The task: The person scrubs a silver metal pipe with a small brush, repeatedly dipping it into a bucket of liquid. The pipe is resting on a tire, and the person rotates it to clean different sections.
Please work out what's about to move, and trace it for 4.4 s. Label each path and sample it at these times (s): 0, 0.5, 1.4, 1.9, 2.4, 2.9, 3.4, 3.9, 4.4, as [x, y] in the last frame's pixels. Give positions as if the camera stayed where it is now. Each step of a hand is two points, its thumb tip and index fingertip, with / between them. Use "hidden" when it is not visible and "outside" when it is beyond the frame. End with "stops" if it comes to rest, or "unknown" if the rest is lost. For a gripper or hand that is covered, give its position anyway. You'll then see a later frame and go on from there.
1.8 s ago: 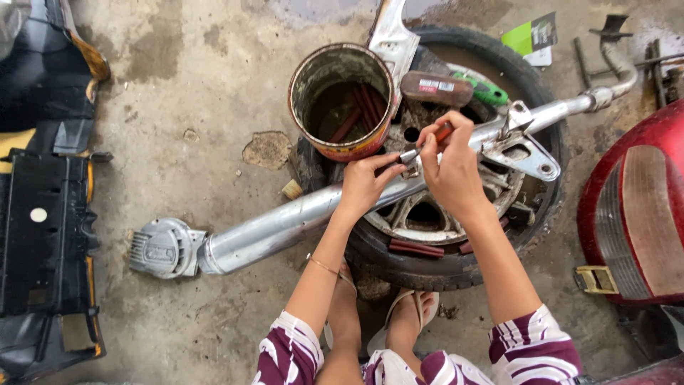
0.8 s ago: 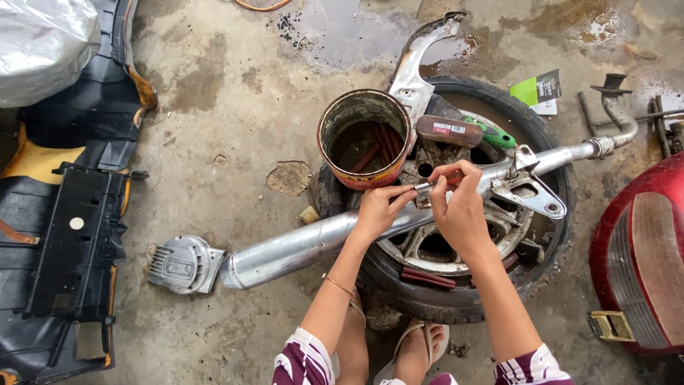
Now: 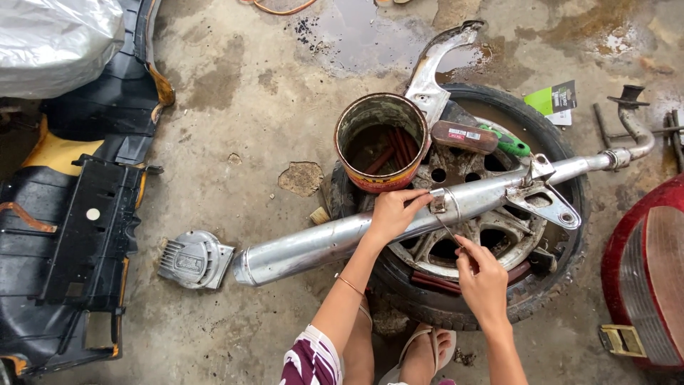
orange-handled screwdriver: [457, 244] [452, 231] [445, 227] [443, 228] [444, 233] stops
right hand: [461, 256]/[457, 236] [453, 232]/[446, 224] [443, 227]/[437, 213] [443, 230]/[437, 216] [445, 237]/[438, 223] [442, 231]/[437, 217] [443, 236]/[439, 222] stops

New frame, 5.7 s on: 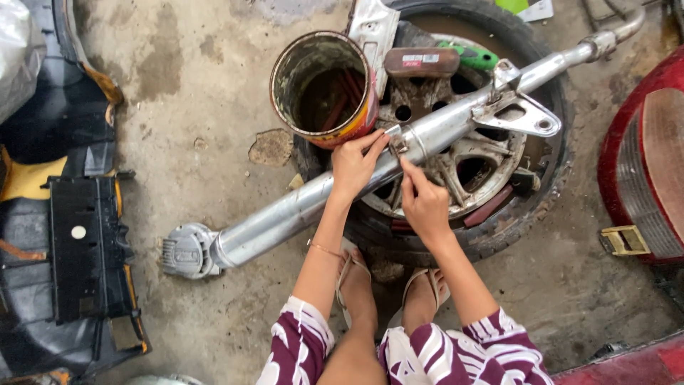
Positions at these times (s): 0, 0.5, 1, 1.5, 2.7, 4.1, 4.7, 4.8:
orange-handled screwdriver: [407, 173] [407, 171] [405, 169] [414, 182] [449, 229] stops
rolled maroon sandpaper: [402, 226] [402, 226] [402, 226] [402, 226] [413, 224] [403, 154] stops
left hand: [385, 134]/[383, 127] [386, 134]/[383, 127] [387, 137]/[383, 129] [388, 134]/[384, 128] [384, 140]/[386, 130] [379, 151]/[383, 133] stops
right hand: [405, 172]/[396, 158] [404, 172]/[396, 157] [404, 171]/[395, 157] [413, 191]/[405, 175] [419, 222]/[418, 223] [412, 145]/[403, 148] stops

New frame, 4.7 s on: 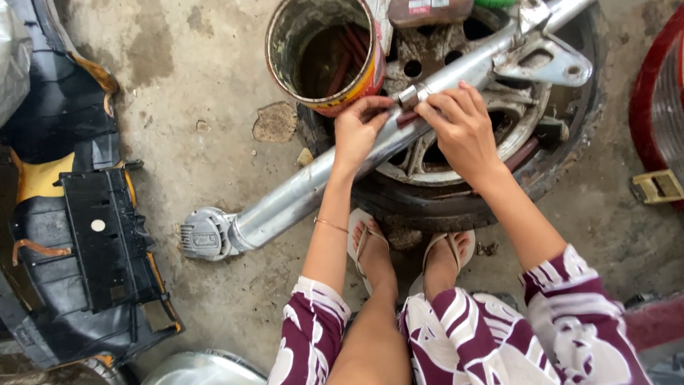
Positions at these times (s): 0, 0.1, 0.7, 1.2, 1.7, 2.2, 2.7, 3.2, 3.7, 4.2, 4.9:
orange-handled screwdriver: [475, 191] [475, 191] [475, 191] [475, 191] [475, 191] [475, 191] [487, 195] [482, 130] [487, 123] [493, 117] [489, 115]
rolled maroon sandpaper: [415, 114] [413, 117] [420, 118] [419, 123] [414, 123] [413, 187] stops
left hand: [387, 113]/[391, 98] [389, 116]/[391, 102] [390, 121]/[390, 119] [391, 121]/[389, 120] [390, 121]/[388, 121] [392, 120]/[393, 116] [396, 113]/[393, 100] [408, 118]/[401, 98] [415, 127]/[404, 100] [420, 128]/[403, 96] [420, 124]/[401, 95]
right hand: [433, 104]/[423, 108] [431, 102]/[420, 107] [442, 104]/[429, 108] [443, 110]/[429, 115] [435, 114]/[424, 121] [421, 190]/[414, 184] [490, 200]/[490, 193] [458, 127]/[469, 127] [461, 120]/[472, 128] [461, 116]/[473, 125] [456, 115]/[468, 128]

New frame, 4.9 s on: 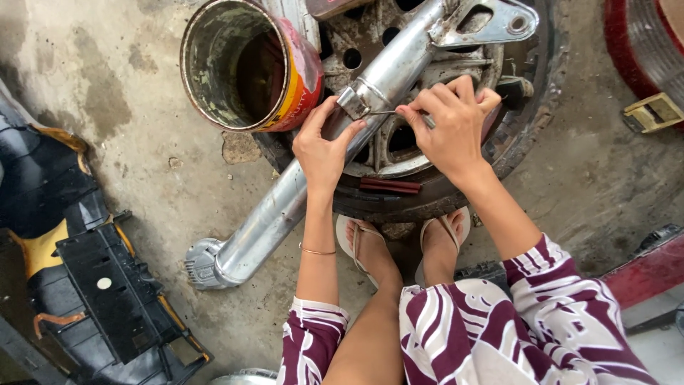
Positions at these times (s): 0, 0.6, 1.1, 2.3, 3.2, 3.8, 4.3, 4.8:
orange-handled screwdriver: [411, 113] [411, 114] [410, 109] [399, 142] [393, 170] [400, 147] [395, 163] [462, 142]
left hand: [366, 122]/[337, 96] [366, 120]/[337, 93] [362, 120]/[338, 96] [361, 122]/[343, 99] [372, 127]/[352, 103] [372, 128]/[353, 104] [366, 125]/[350, 103] [358, 121]/[344, 100]
right hand: [400, 104]/[416, 113] [402, 104]/[418, 115] [399, 97]/[422, 113] [396, 137]/[402, 138] [389, 156]/[382, 150] [401, 148]/[396, 140] [390, 156]/[383, 148] [451, 132]/[451, 130]

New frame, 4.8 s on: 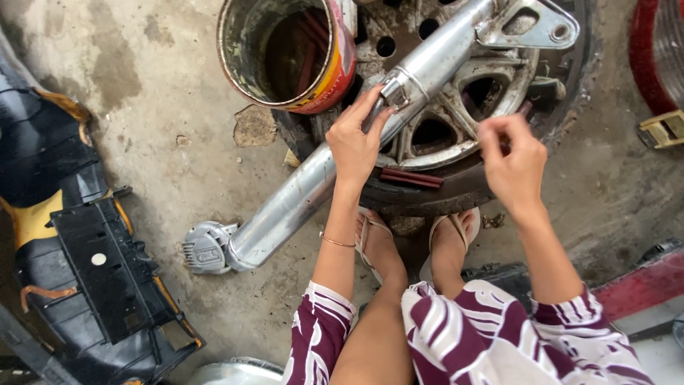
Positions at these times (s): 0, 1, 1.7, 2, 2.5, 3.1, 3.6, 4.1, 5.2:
orange-handled screwdriver: [496, 139] [485, 163] stops
rolled maroon sandpaper: [411, 179] [397, 142] [395, 127] [447, 91] [450, 83] [446, 83] [464, 82] [425, 93] outside
left hand: [392, 108]/[380, 86] [352, 91]/[372, 83] [345, 92]/[368, 81] [347, 93]/[368, 79] [350, 93]/[370, 79] [348, 98]/[369, 81] [358, 109]/[373, 82] [405, 136]/[397, 108] [372, 150]/[361, 100]
right hand: [482, 129]/[482, 128] [415, 137]/[400, 138] [399, 124]/[381, 127] [456, 85]/[437, 83] [462, 84]/[441, 78] [465, 89]/[440, 78] [471, 89]/[450, 71] [449, 102]/[415, 83] outside

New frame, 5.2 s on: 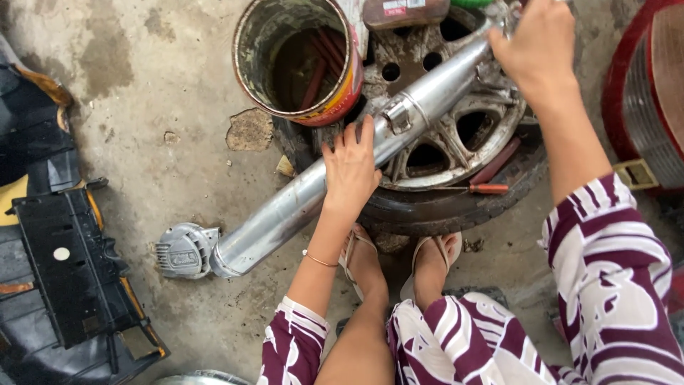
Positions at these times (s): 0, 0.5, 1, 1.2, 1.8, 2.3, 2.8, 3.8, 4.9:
silver metal exhaust pipe: [414, 109] [396, 128] [367, 146] [368, 151] [374, 156] [379, 158] [375, 158] [375, 156] [366, 156]
rolled maroon sandpaper: [515, 16] [509, 18] [473, 39] [473, 45] [500, 62] [510, 88] [489, 98] hidden [359, 163]
left hand: [371, 169]/[367, 120] [346, 174]/[350, 134] [344, 207]/[324, 159] [334, 222]/[301, 168] [325, 226]/[308, 185] [318, 214]/[306, 185] [315, 220]/[306, 186] [342, 185]/[313, 179] [350, 201]/[312, 186]
right hand: [490, 24]/[526, 13] [489, 48]/[501, 18] [450, 60]/[466, 60] [453, 67]/[471, 65] [465, 90]/[489, 82] [474, 105]/[500, 101] [499, 108]/[493, 110] [290, 82]/[302, 51] [372, 152]/[357, 161]

